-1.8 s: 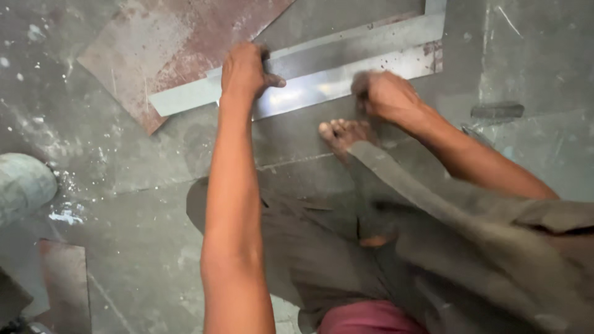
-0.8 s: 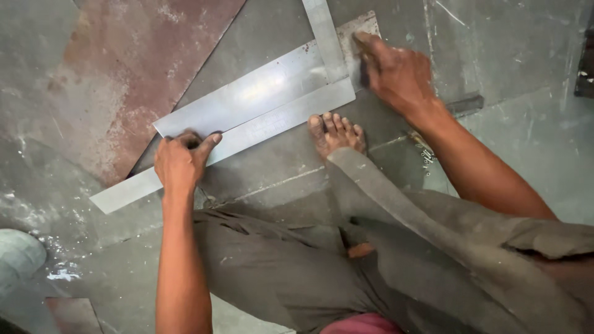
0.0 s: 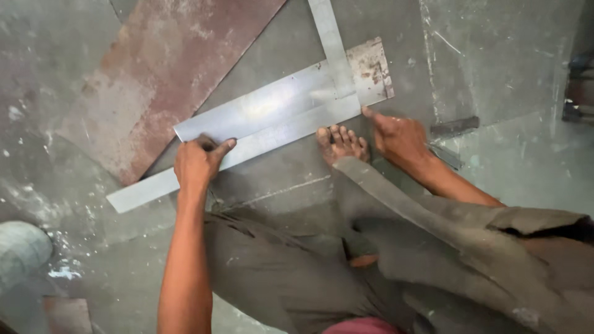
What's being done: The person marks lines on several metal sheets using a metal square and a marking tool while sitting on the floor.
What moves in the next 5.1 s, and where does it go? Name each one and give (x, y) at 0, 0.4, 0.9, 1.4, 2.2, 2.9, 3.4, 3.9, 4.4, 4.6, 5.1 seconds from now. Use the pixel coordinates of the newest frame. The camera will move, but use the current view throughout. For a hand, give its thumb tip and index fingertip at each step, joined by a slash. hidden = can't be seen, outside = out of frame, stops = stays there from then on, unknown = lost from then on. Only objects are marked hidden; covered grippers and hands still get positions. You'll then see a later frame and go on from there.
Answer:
L-shaped steel square: (266, 141) (243, 157) (259, 153) (265, 150) (265, 151) (267, 152) (267, 153) (255, 156) stops
shiny silver metal sheet: (288, 105) (288, 105) (341, 86) (331, 94) stops
small yellow marking tool: (366, 83) (367, 94) (424, 65) (368, 68) (351, 52) (350, 67) (357, 72) (364, 78) hidden hidden hidden
left hand: (233, 142)/(214, 151) (208, 164)/(183, 164) (230, 157)/(211, 165) (233, 155)/(212, 166) (233, 157)/(213, 166) (234, 158)/(215, 170) (233, 157)/(215, 165) (221, 163)/(203, 177) (224, 161)/(203, 172) stops
right hand: (374, 120)/(361, 104) (385, 95)/(381, 86) (426, 72)/(419, 61) (374, 84)/(368, 63) (362, 65)/(355, 55) (360, 76)/(357, 63) (369, 122)/(356, 104) (378, 84)/(373, 74) (342, 83)/(333, 66) (349, 120)/(335, 100) (353, 131)/(340, 113)

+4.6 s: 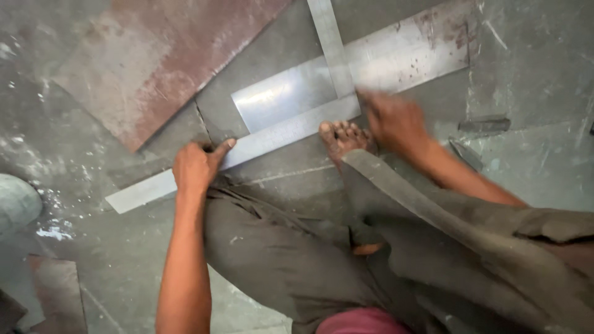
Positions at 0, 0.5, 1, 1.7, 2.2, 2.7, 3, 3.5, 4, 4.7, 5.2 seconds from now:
L-shaped steel square: (266, 140) (264, 138) (248, 121) (256, 111) (255, 110) (257, 111) (258, 114) (260, 116) (268, 120) stops
small yellow marking tool: hidden hidden (406, 96) (406, 115) (376, 93) (334, 104) (331, 107) (342, 119) (269, 143) (264, 138) (289, 140)
left hand: (233, 142)/(209, 151) (232, 139)/(209, 149) (232, 142)/(199, 129) (234, 135)/(203, 118) (234, 133)/(204, 120) (236, 134)/(209, 121) (237, 134)/(211, 121) (235, 135)/(210, 117) (239, 141)/(213, 122) stops
right hand: (371, 109)/(359, 86) (373, 121)/(362, 101) (418, 104)/(411, 93) (404, 118)/(404, 106) (376, 96)/(374, 88) (338, 109)/(335, 101) (339, 109)/(336, 106) (344, 121)/(339, 115) (272, 147)/(268, 140) (276, 145)/(275, 143) (291, 144)/(286, 136)

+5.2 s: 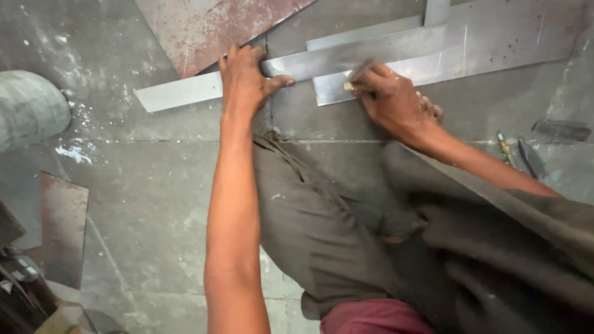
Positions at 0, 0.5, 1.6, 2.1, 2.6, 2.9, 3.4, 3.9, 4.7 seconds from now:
L-shaped steel square: (327, 61) (326, 60) (291, 89) (286, 93) (292, 98) (289, 98) (286, 98) (288, 99) (273, 99)
shiny silver metal sheet: (449, 45) (449, 45) (449, 45) (449, 45) (449, 45) (449, 45) (449, 45) (449, 45) (516, 5)
small yellow marking tool: (355, 87) (348, 75) (461, 20) (465, 15) (425, 25) hidden hidden hidden (487, 22)
left hand: (291, 83)/(266, 59) (292, 83)/(266, 59) (256, 89)/(237, 95) (251, 92)/(233, 99) (258, 94)/(237, 101) (258, 94)/(237, 97) (256, 93)/(237, 98) (252, 95)/(235, 100) (241, 98)/(224, 100)
right hand: (356, 92)/(353, 82) (349, 80)/(348, 71) (471, 31)/(471, 9) (485, 22)/(474, 9) (435, 36)/(441, 17) (410, 82)/(405, 56) (409, 97)/(403, 74) (437, 85)/(426, 67) (497, 27)/(491, 17)

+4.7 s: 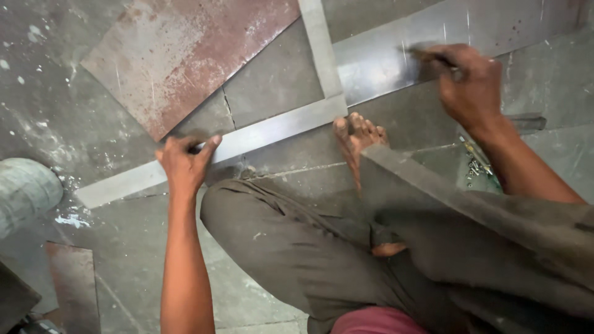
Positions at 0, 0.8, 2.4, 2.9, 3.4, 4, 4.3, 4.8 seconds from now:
L-shaped steel square: (249, 138) (259, 136) (292, 120) (241, 150) (251, 141) stops
shiny silver metal sheet: (450, 39) (457, 51) stops
small yellow marking tool: (427, 57) hidden hidden (359, 82) (350, 67) (347, 66) (356, 67) (372, 69)
left hand: (218, 142)/(203, 144) (230, 136)/(214, 139) (265, 114)/(241, 110) (212, 151)/(194, 159) (222, 141)/(204, 147) (219, 140)/(201, 146) (221, 139)/(202, 144) (220, 136)/(204, 142)
right hand: (437, 60)/(429, 53) (364, 87)/(356, 66) (334, 143)/(326, 121) (367, 94)/(361, 72) (356, 80)/(351, 54) (352, 82)/(344, 60) (362, 121)/(352, 104) (361, 98)/(349, 80)

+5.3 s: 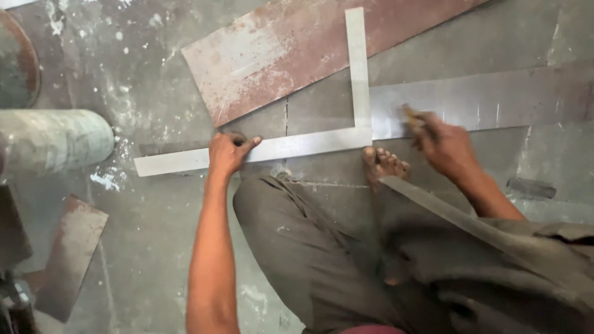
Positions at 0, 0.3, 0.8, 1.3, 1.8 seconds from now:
L-shaped steel square: (286, 148) (270, 126) (251, 157) (201, 209) (203, 215)
small yellow marking tool: (412, 119) (437, 161) (452, 153) (472, 142) (500, 127)
left hand: (259, 141)/(244, 144) (245, 146)/(232, 148) (244, 195)/(221, 189) (219, 229)/(192, 237) (192, 251)/(179, 261)
right hand: (415, 135)/(412, 123) (440, 167)/(444, 157) (439, 176)/(442, 166) (453, 169)/(457, 159) (498, 133)/(503, 118)

